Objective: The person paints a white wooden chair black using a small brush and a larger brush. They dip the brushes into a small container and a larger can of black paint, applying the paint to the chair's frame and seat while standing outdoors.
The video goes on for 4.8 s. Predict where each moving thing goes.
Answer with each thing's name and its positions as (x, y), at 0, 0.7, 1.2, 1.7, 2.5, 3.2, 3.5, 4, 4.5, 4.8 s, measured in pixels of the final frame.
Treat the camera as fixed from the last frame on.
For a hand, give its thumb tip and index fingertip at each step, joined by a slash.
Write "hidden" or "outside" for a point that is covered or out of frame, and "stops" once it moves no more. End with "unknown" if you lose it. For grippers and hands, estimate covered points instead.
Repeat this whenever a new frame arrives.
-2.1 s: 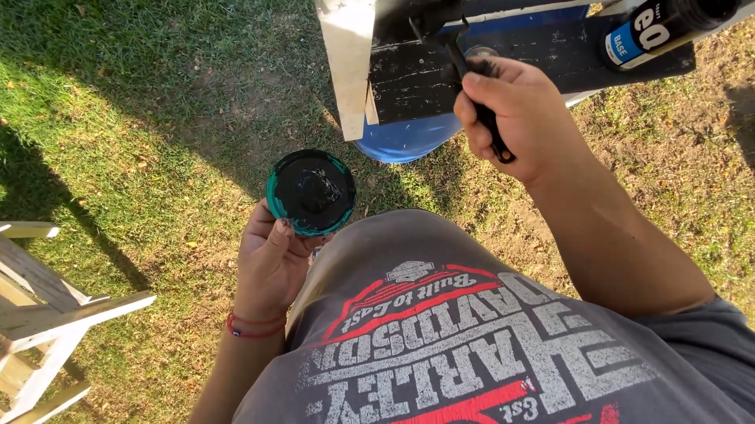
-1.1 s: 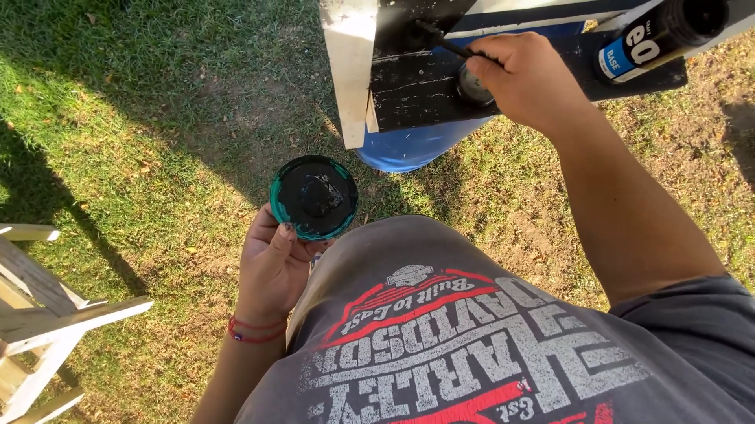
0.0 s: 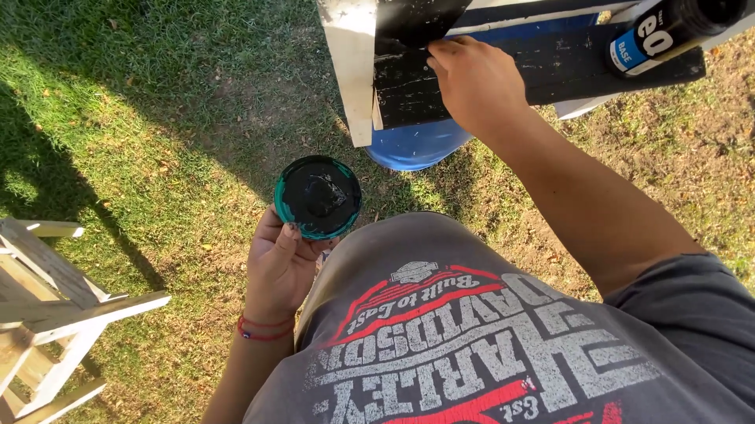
small black paint roller: (422, 45) (413, 54) (430, 59) (428, 99) (405, 95) (393, 104) (399, 102) (404, 98) (421, 97) (441, 74)
green lid with black paint: (317, 197) (310, 192) (313, 191) (311, 184) (306, 182) (311, 182) (312, 187) (314, 189) (315, 190) (322, 190)
left hand: (292, 226)/(301, 204) (286, 222)/(293, 197) (289, 219)/(297, 193) (286, 212)/(293, 185) (279, 211)/(287, 189) (281, 209)/(289, 193) (281, 213)/(289, 196) (289, 217)/(293, 188) (285, 216)/(294, 198) (289, 212)/(300, 194)
right hand: (435, 66)/(430, 60) (430, 76)/(428, 76) (442, 80)/(448, 75) (437, 119)/(432, 125) (404, 106)/(398, 109) (395, 115)/(384, 107) (400, 112)/(389, 103) (409, 112)/(405, 116) (428, 111)/(417, 103) (448, 85)/(437, 78)

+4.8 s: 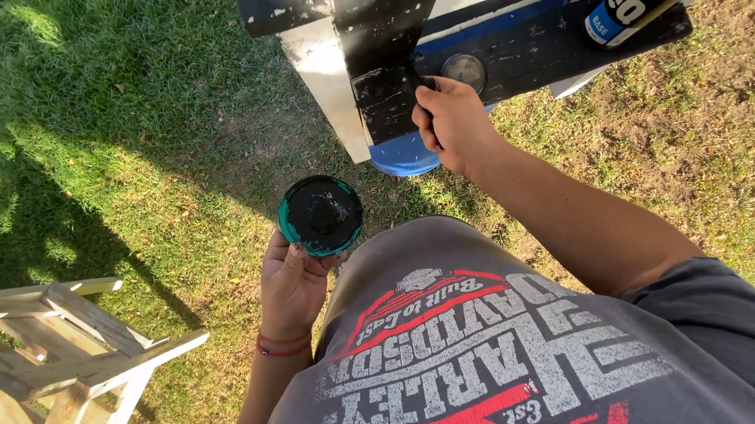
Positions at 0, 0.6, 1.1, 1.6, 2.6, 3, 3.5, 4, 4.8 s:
small black paint roller: (419, 82) (432, 75) (434, 68) (552, 134) outside (737, 58) outside (716, 96) (623, 15)
green lid with black paint: (320, 216) (322, 211) (326, 207) (347, 204) (512, 67) (514, 55) stops
black paint jar: (623, 18) (623, 18) (623, 18) (623, 18) outside (664, 25) (699, 63) (614, 129) (464, 184)
left hand: (293, 241)/(301, 222) (294, 236)/(302, 221) (300, 232)/(308, 216) (327, 225)/(334, 196) (518, 69)/(515, 74) (543, 69)/(511, 62) (611, 107)/(573, 53) (646, 139)/(614, 78) (517, 180)/(470, 145)
right hand: (427, 92)/(416, 86) (443, 89)/(433, 82) (449, 92)/(429, 82) (544, 161)/(535, 150) (625, 14)/outside (639, 34)/outside (723, 62)/(751, 68) (702, 139)/(677, 113) (622, 24)/(618, 9)

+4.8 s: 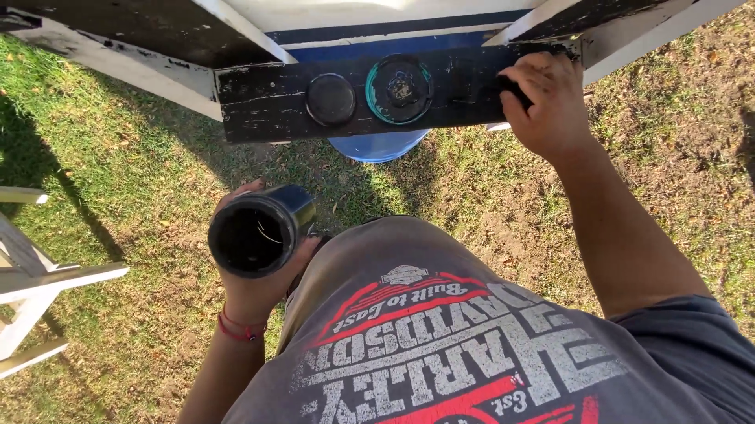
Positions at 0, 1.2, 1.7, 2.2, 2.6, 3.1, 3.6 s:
small black paint roller: (501, 85) outside hidden hidden hidden hidden hidden
black paint jar: (263, 228) outside outside outside outside outside outside
flat wooden stir stick: hidden hidden hidden (29, 268) (32, 282) (96, 228) (65, 192)
left hand: (311, 239)/(260, 194) outside outside outside outside outside outside

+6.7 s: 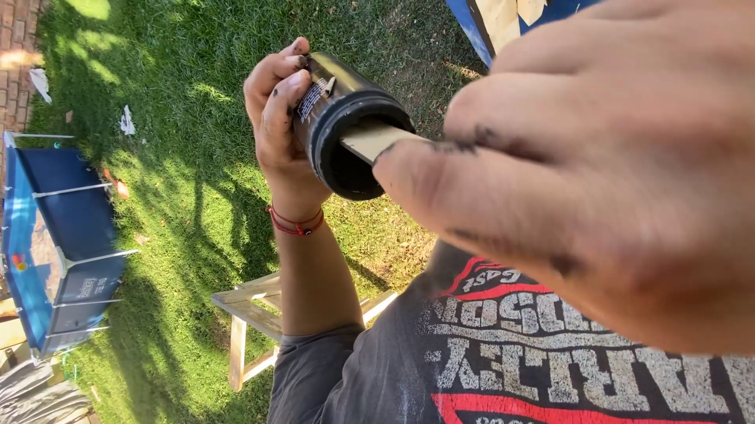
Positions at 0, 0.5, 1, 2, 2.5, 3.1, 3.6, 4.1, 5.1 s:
black paint jar: (348, 124) (345, 122) (341, 114) (342, 77) (359, 60) outside outside outside outside
flat wooden stir stick: hidden hidden (415, 115) (485, 88) (560, 55) outside outside outside outside
left hand: (346, 99)/(305, 78) (346, 95)/(298, 77) (350, 92)/(287, 75) (324, 60)/(311, 75) (369, 56)/(315, 47) (479, 26)/outside outside outside outside

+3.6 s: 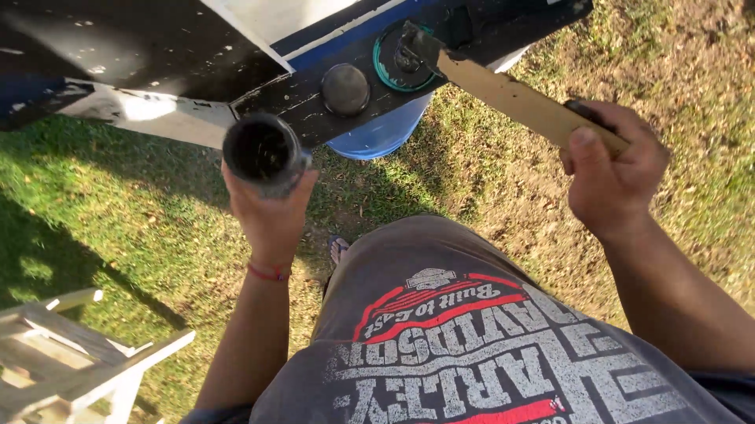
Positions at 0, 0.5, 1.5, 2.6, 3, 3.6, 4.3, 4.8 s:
black paint jar: (265, 155) (270, 110) stops
flat wooden stir stick: (510, 94) (480, 87) (480, 71) (527, 49) (523, 63) outside hidden hidden
left hand: (313, 172)/(233, 141) (319, 135)/(238, 126) (425, 80)/(353, 17) (433, 91)/(351, 24) (539, 131)/(514, 71) outside unknown
right hand: (581, 126)/(571, 110) (539, 109)/(531, 99) (542, 94)/(530, 74) (608, 61)/(590, 47) (622, 81)/(627, 107) outside unknown

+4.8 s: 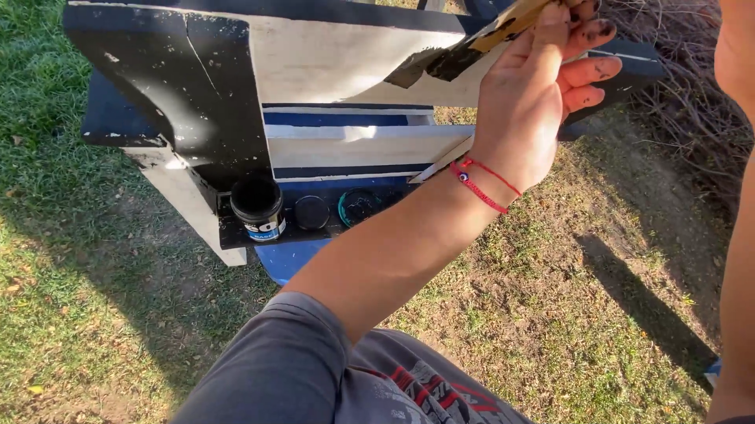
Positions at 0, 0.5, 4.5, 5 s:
flat wooden stir stick: (507, 28) (567, 54) hidden outside
left hand: (556, 18)/(589, 13) (551, 85)/(579, 99) unknown

